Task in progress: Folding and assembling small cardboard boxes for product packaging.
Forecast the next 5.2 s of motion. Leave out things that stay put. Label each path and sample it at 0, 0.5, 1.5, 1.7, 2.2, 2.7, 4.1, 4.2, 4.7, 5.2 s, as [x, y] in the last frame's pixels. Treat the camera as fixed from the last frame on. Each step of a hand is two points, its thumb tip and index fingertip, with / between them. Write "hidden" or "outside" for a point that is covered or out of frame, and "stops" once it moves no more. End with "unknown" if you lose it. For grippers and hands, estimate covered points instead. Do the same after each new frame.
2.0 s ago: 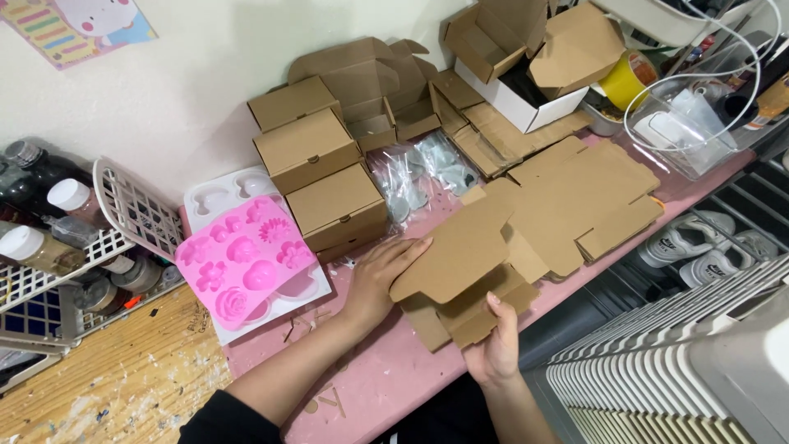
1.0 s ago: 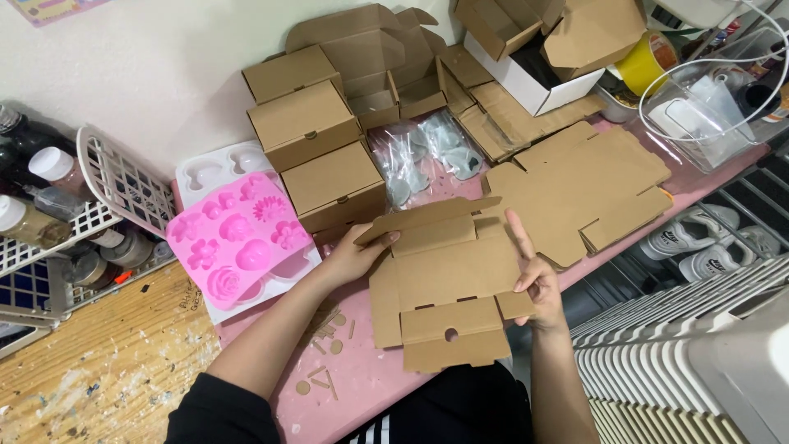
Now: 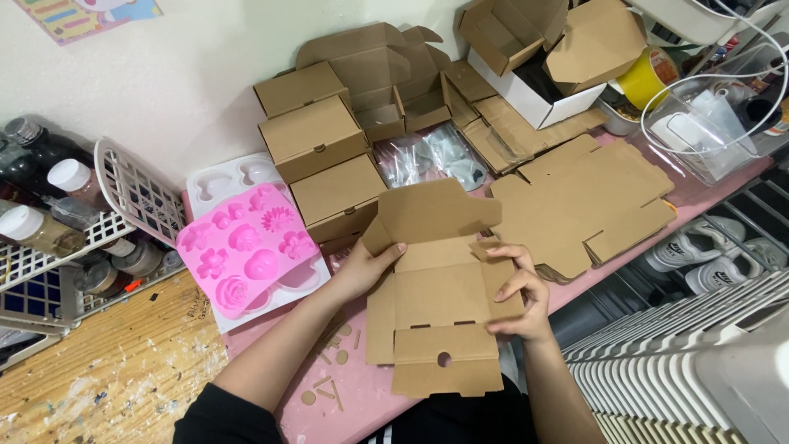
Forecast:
brown cardboard mailer box: [438, 286] [485, 252] [447, 277] [449, 281] [448, 281] [449, 279] [453, 269] stops
left hand: [404, 247]/[402, 231] [393, 258]/[394, 216] [430, 320]/[437, 266] [433, 324]/[435, 264] [438, 320]/[431, 254] [438, 312]/[419, 263] [437, 317]/[424, 284] [435, 315]/[425, 274] [434, 312]/[435, 282] [430, 321]/[429, 302]
right hand: [485, 328]/[502, 299] [554, 283]/[554, 245] [463, 319]/[460, 277] [462, 326]/[458, 276] [467, 299]/[472, 254] [455, 310]/[459, 266] [494, 280]/[467, 249] [492, 280]/[471, 245] [479, 273]/[484, 261] [469, 325]/[475, 309]

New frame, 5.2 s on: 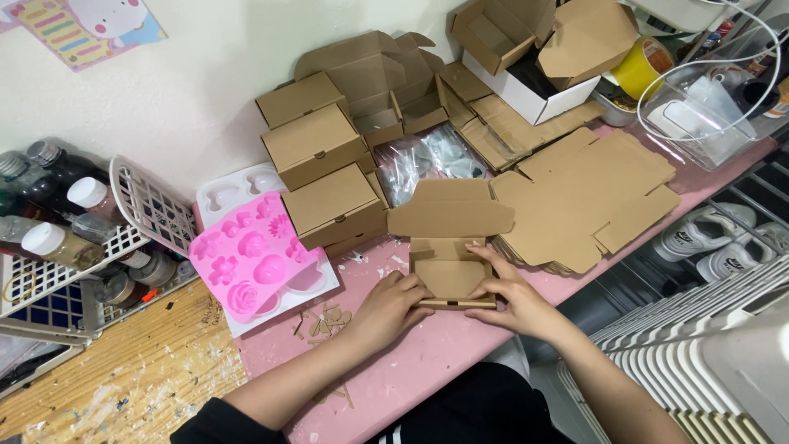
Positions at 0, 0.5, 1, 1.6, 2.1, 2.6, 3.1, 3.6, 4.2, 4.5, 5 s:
brown cardboard mailer box: [451, 264] [449, 261] [449, 260] [448, 269] [442, 284] [435, 273] [436, 274] [442, 281] [437, 277] stops
left hand: [431, 316]/[430, 297] [429, 314]/[423, 305] [430, 311]/[423, 298] [420, 278]/[391, 240] [412, 272]/[409, 250] [401, 263]/[392, 248] [398, 261]/[387, 246] [418, 278]/[398, 242] [438, 315]/[396, 240] [433, 306]/[381, 234] [422, 310]/[418, 251]
right hand: [471, 318]/[476, 302] [464, 316]/[475, 308] [466, 316]/[469, 300] [484, 279]/[479, 256] [464, 268]/[474, 237] [460, 257]/[468, 244] [458, 254]/[473, 235] [467, 256]/[479, 256] [470, 266]/[469, 242] [483, 263]/[469, 243] [475, 295]/[460, 257]

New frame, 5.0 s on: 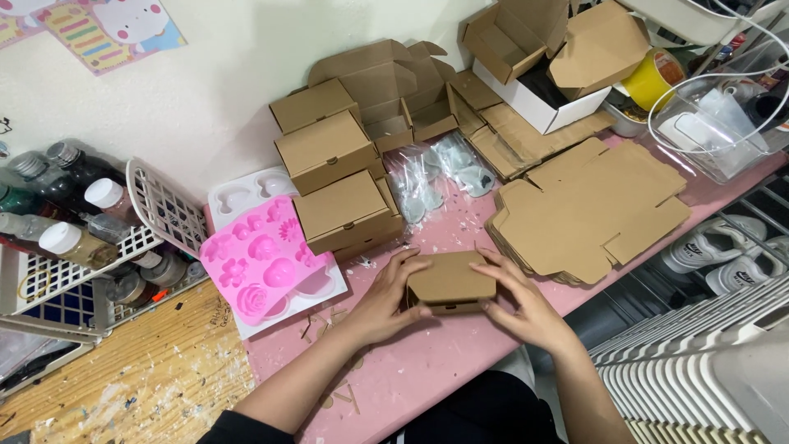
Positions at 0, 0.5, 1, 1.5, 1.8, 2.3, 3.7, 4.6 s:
brown cardboard mailer box: [450, 282] [452, 293] [449, 291] [437, 277] [430, 273] [435, 278] [434, 291] [439, 293]
grey piece in clear bag: hidden hidden hidden hidden hidden [419, 199] [463, 288] [428, 298]
left hand: [432, 318]/[429, 260] [422, 298]/[441, 276] [423, 297]/[442, 275] [423, 294]/[432, 264] [403, 270]/[397, 251] [382, 277]/[381, 249] [390, 275]/[399, 257] [392, 277]/[402, 257]
right hand: [486, 305]/[471, 266] [480, 306]/[457, 295] [471, 323]/[455, 312] [462, 300]/[445, 288] [458, 269]/[464, 235] [459, 185]/[453, 178] [480, 312]/[487, 311] [479, 288]/[470, 269]

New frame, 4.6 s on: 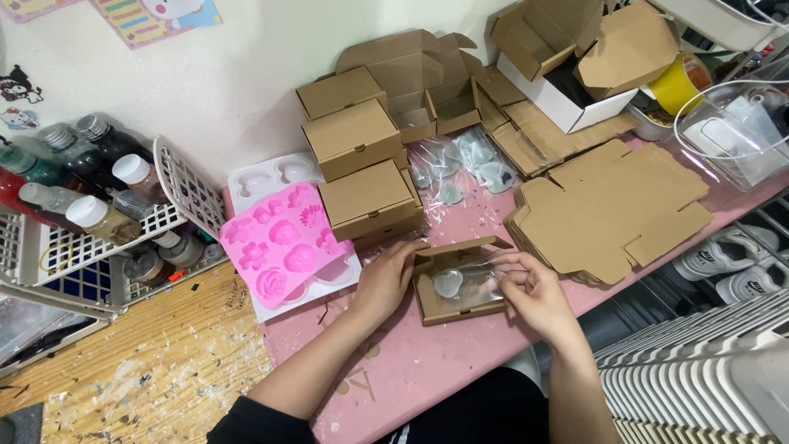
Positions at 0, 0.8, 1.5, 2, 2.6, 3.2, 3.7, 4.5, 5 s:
brown cardboard mailer box: [459, 284] [459, 284] [468, 272] [470, 264] [465, 260] [467, 262] [480, 269] stops
grey piece in clear bag: [459, 285] [471, 275] [471, 275] [471, 275] [471, 275] [471, 275] hidden hidden hidden
left hand: [411, 265]/[423, 246] [416, 265]/[427, 232] [459, 311]/[412, 221] [461, 291]/[422, 232] [462, 295]/[405, 224] [457, 296]/[427, 233] [451, 301]/[443, 241] [450, 291]/[450, 247] [447, 285]/[451, 252]
right hand: [497, 281]/[490, 263] [499, 264]/[501, 247] [507, 264]/[509, 244] [508, 250]/[505, 242] [499, 246]/[495, 256] [510, 258]/[506, 233] [501, 297]/[497, 253] [499, 287]/[496, 252] [500, 289]/[490, 260]

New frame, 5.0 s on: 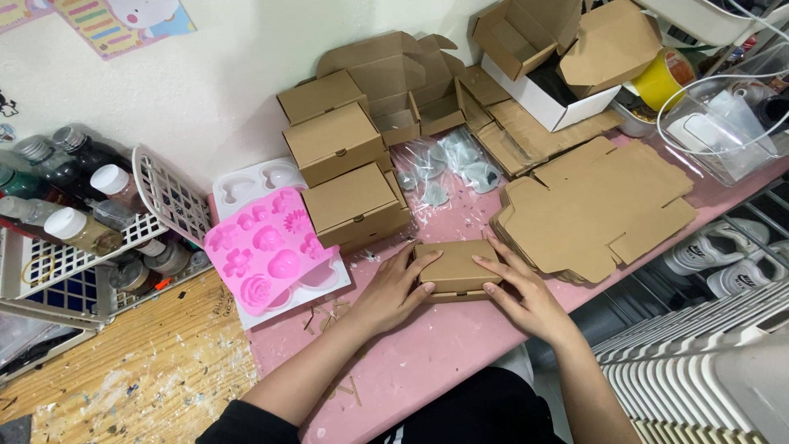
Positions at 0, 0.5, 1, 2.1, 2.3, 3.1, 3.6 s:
brown cardboard mailer box: [456, 270] [455, 271] [407, 240] [359, 177] stops
grey piece in clear bag: [434, 192] [434, 192] [434, 192] [438, 191] [457, 183] [448, 236] [464, 254]
left hand: [432, 287]/[437, 253] [439, 310]/[444, 260] [369, 303]/[289, 232] [423, 240]/[401, 206] [461, 259]/[458, 239] [446, 238]/[440, 224] [451, 272]/[425, 226]
right hand: [485, 289]/[474, 261] [476, 307]/[467, 270] [431, 283]/[435, 218] [427, 219]/[437, 184] [466, 187]/[463, 180] [513, 248]/[522, 232] [546, 264]/[554, 239]

